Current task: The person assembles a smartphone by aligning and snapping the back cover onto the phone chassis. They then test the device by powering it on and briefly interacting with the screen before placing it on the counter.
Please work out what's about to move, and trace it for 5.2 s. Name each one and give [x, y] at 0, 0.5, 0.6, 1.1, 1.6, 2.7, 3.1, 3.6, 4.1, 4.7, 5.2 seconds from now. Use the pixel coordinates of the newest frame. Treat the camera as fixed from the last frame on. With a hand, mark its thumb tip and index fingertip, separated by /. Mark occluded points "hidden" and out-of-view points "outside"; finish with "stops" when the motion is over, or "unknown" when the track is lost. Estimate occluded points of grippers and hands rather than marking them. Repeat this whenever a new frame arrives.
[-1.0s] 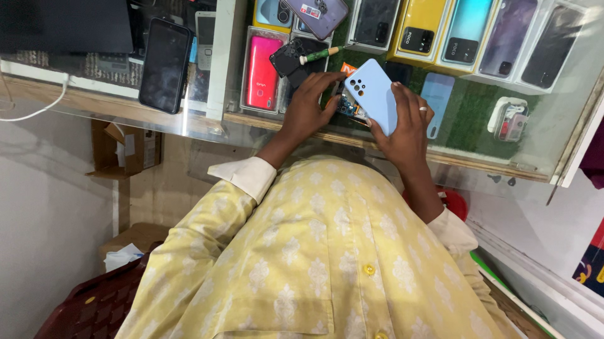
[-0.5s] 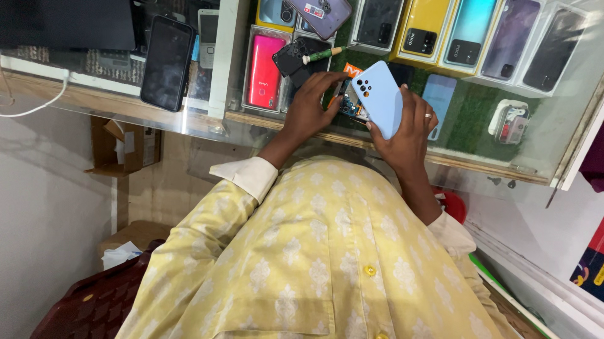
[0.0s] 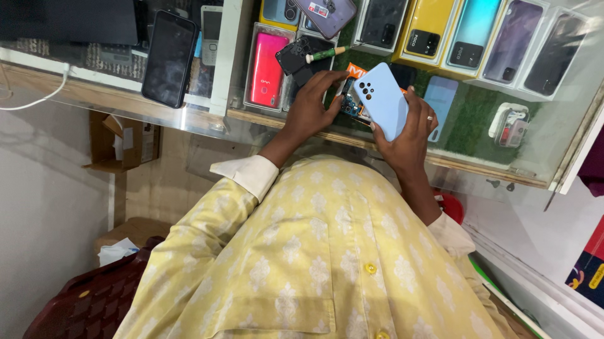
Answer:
light blue phone back cover: [383, 101] [382, 102] [381, 102] [380, 104] [383, 105] [383, 106] [384, 107] [376, 103] [402, 92] [449, 85] [471, 95]
black smartphone chassis with open back: [360, 106] [358, 108] [358, 108] [358, 110] [357, 109] [355, 104] [355, 105] [360, 111] [377, 109] [378, 109] [384, 95]
left hand: [341, 98]/[347, 72] [342, 100]/[348, 80] [343, 101]/[349, 82] [345, 105]/[353, 88] [346, 104]/[350, 88] [350, 107]/[353, 91] [349, 107]/[353, 90] [351, 106]/[352, 91] [349, 104]/[352, 87] [344, 99]/[347, 74] [337, 85]/[336, 62]
right hand: [376, 126]/[410, 89] [376, 130]/[411, 88] [376, 130]/[411, 86] [373, 129]/[404, 84] [363, 117]/[376, 107] [359, 112]/[388, 71] [359, 109]/[385, 70] [370, 116]/[392, 71] [398, 115]/[417, 69] [414, 96]/[443, 62] [376, 114]/[402, 72]

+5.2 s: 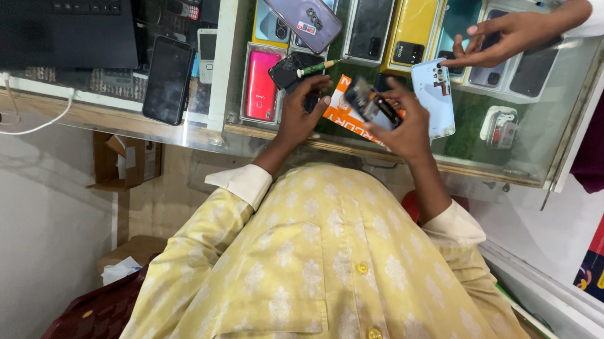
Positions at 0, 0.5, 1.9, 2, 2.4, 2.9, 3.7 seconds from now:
black smartphone chassis with open back: [374, 105] [398, 95] [373, 111] [367, 115] [362, 108] [359, 110] [365, 64]
left hand: [328, 98]/[326, 77] [330, 98]/[328, 81] [332, 102]/[331, 87] [333, 103]/[331, 82] [337, 125]/[340, 76] [341, 126]/[347, 73] [315, 33]/[328, 37]
right hand: [367, 124]/[390, 83] [424, 91]/[392, 79] [391, 87]/[376, 109] [382, 91]/[375, 116] [361, 136]/[373, 90] [367, 133]/[377, 93] [441, 14]/[373, 52]

